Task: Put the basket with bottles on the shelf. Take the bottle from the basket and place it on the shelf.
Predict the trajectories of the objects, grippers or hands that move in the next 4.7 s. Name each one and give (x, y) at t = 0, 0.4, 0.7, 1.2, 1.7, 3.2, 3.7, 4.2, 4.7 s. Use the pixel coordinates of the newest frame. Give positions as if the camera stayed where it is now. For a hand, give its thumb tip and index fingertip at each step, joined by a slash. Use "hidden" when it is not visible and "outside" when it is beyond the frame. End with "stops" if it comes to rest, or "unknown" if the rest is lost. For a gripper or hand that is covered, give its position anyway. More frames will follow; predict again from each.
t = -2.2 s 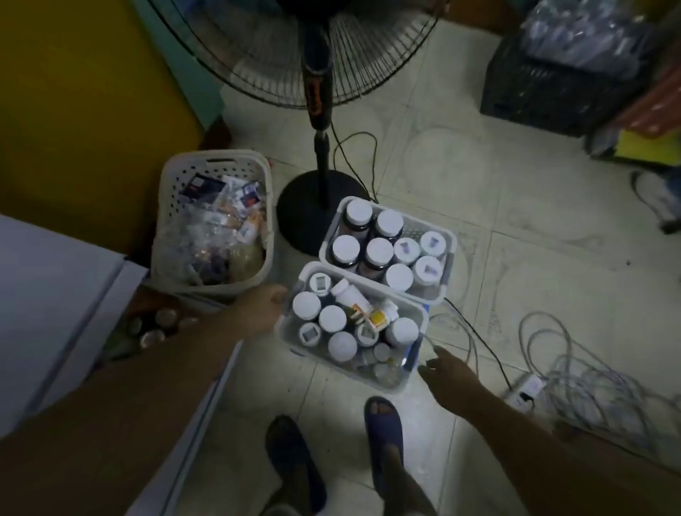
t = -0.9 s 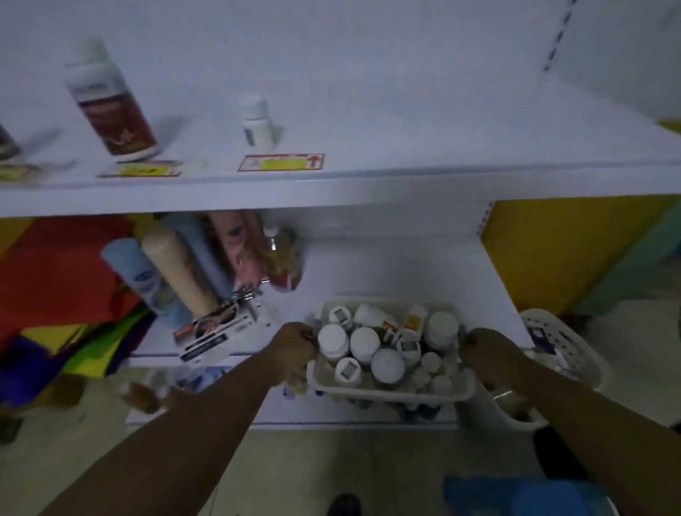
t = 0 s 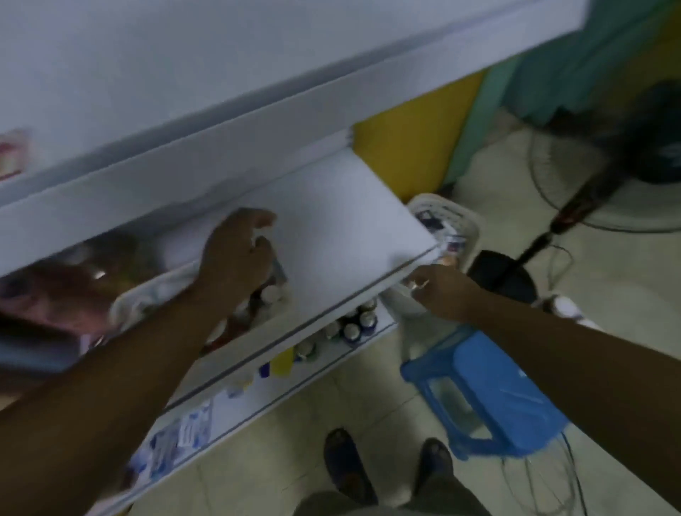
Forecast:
white basket with grey handles: (564, 312) (564, 312) (564, 312) (572, 361) (570, 291) (361, 246) stops
dark bottle with pink label: (560, 328) (560, 328) (560, 328) (560, 328) (560, 328) (311, 236) (277, 377) hidden hidden
dark bottle with pink label: (579, 347) (579, 347) (579, 347) (579, 347) (579, 347) (353, 219) (347, 302) hidden hidden
left hand: (260, 239)/(271, 219) (499, 295)/(501, 303) (538, 310)/(533, 312) (522, 332)/(521, 334) (498, 303)/(503, 307) (326, 230)/(312, 211) (295, 323)/(229, 315) unknown
right hand: (412, 291)/(409, 281) (647, 442)/(644, 439) (633, 423)/(631, 419) (605, 418)/(611, 412) (652, 321)/(668, 315) (349, 216)/(354, 181) (337, 304)/(318, 279) unknown

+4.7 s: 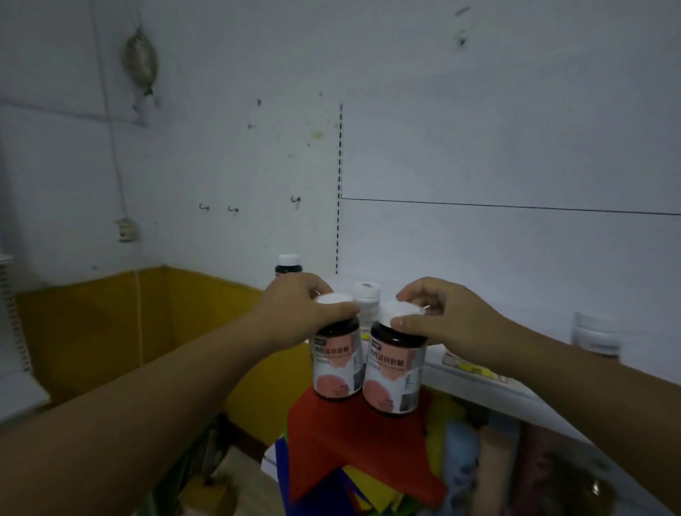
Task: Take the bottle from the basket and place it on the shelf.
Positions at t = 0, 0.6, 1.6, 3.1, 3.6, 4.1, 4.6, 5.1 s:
dark bottle with pink label: (336, 347) (254, 212) (299, 258) stops
dark bottle with pink label: (396, 359) (318, 270) (310, 285) stops
dark bottle with pink label: hidden hidden hidden hidden outside outside outside (354, 394)
dark bottle with pink label: hidden hidden hidden hidden outside outside outside (442, 408)
left hand: (359, 302)/(338, 306) (266, 187)/(251, 193) (329, 237)/(333, 225) outside unknown
right hand: (390, 319)/(393, 299) (308, 246)/(314, 235) (335, 257)/(349, 239) outside unknown

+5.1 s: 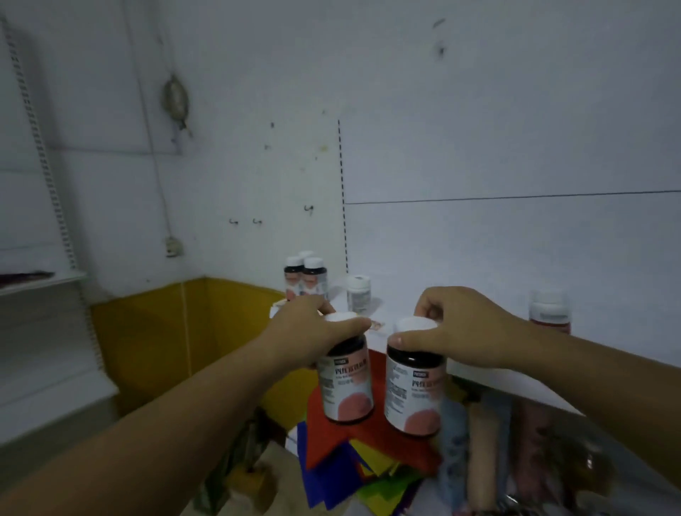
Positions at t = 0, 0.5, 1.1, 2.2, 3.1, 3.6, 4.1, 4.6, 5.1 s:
dark bottle with pink label: (345, 368) (280, 223) (314, 243) hidden hidden hidden hidden hidden hidden
dark bottle with pink label: (415, 376) (352, 235) (337, 261) hidden hidden hidden hidden hidden (329, 265)
white bottle with grey print: outside outside outside outside outside outside outside outside (457, 458)
white bottle with grey print: outside outside outside outside outside outside outside outside (520, 460)
left hand: (368, 317)/(337, 322) (285, 191)/(276, 212) (328, 232)/(321, 233) (537, 259)/(544, 235) outside outside outside outside (451, 414)/(455, 397)
right hand: (393, 340)/(415, 326) (332, 203)/(354, 207) (316, 249)/(335, 249) (554, 317)/(595, 279) outside outside outside outside (531, 413)/(499, 396)

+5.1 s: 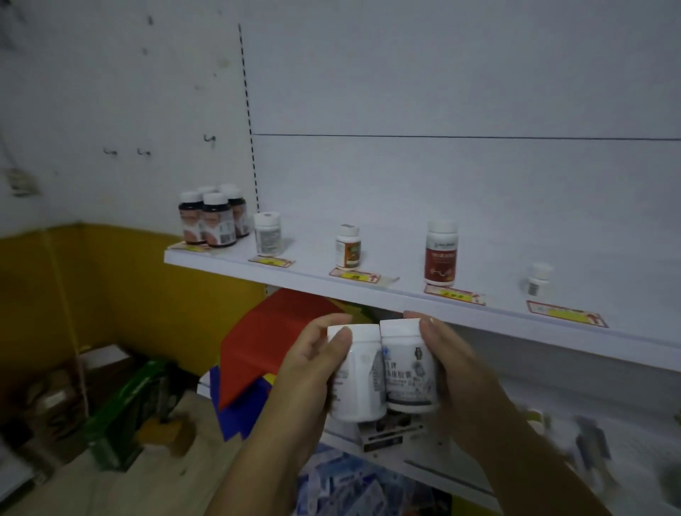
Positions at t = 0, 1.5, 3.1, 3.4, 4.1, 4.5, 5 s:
white bottle with grey print: (356, 372) (277, 214) stops
white bottle with grey print: (410, 365) (290, 236) hidden hidden hidden (292, 237) (292, 237)
white bottle with grey print: outside outside outside outside (645, 449) (461, 456) (327, 337)
white bottle with grey print: outside outside outside outside (657, 478) (487, 442) (372, 347)
left hand: (352, 333)/(357, 319) (295, 205)/(290, 206) outside outside/(679, 465) (644, 423)/(626, 426) (469, 427)/(455, 402) (330, 320)/(320, 290)
right hand: (421, 324)/(396, 315) (285, 212)/(300, 198) outside unknown

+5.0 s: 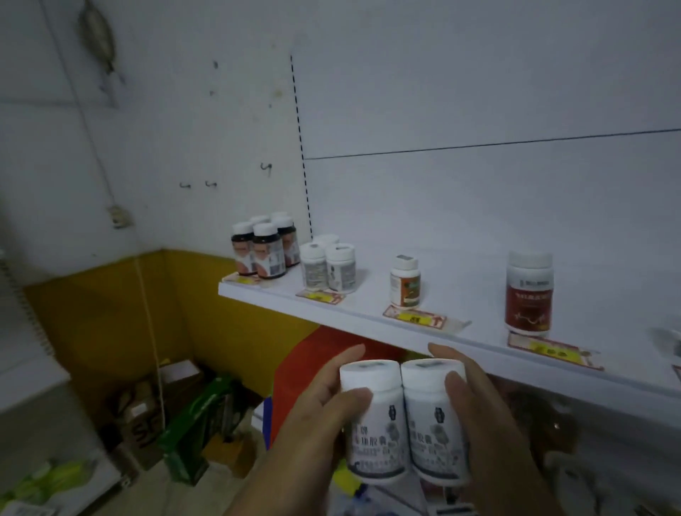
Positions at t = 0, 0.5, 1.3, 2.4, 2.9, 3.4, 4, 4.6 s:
white bottle with grey print: (376, 421) (287, 195) (343, 237) hidden hidden hidden hidden hidden
white bottle with grey print: (437, 420) (352, 208) (353, 242) hidden hidden hidden hidden hidden
white bottle with green and orange label: hidden hidden hidden hidden hidden (625, 491) outside outside
left hand: (379, 398)/(367, 349) (289, 171)/(283, 160) (353, 226)/(350, 222) outside unknown
right hand: (437, 368)/(426, 363) (345, 187)/(357, 180) (349, 229)/(358, 223) outside unknown

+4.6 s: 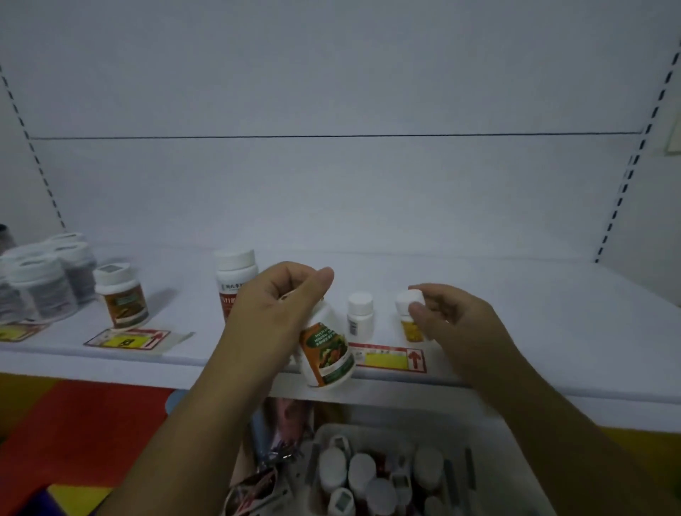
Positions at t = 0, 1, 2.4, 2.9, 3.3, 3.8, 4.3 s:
white bottle with green and orange label: (322, 346) (74, 306) hidden (104, 315) (104, 315) hidden hidden
small white bottle with yellow label: (413, 316) hidden (383, 320) stops
white bottle with green and orange label: (121, 296) (156, 291) (155, 302) stops
white bottle with red label: (332, 466) hidden (337, 465) (298, 486) (161, 295) (232, 244) (276, 238)
white bottle with red label: (362, 471) hidden (367, 474) (343, 485) (282, 325) (282, 294) (282, 288)
left hand: (332, 267)/(329, 290) (90, 237)/(98, 242) (336, 469)/(336, 440) (312, 470)/(307, 440) (156, 265)/(182, 232) (240, 225)/(238, 216) (253, 196)/(248, 193)
right hand: (412, 299)/(409, 291) (125, 291)/(151, 277) (354, 472)/(363, 450) (326, 485)/(326, 447) (268, 295)/(283, 262) (262, 264)/(270, 251) (274, 251)/(276, 242)

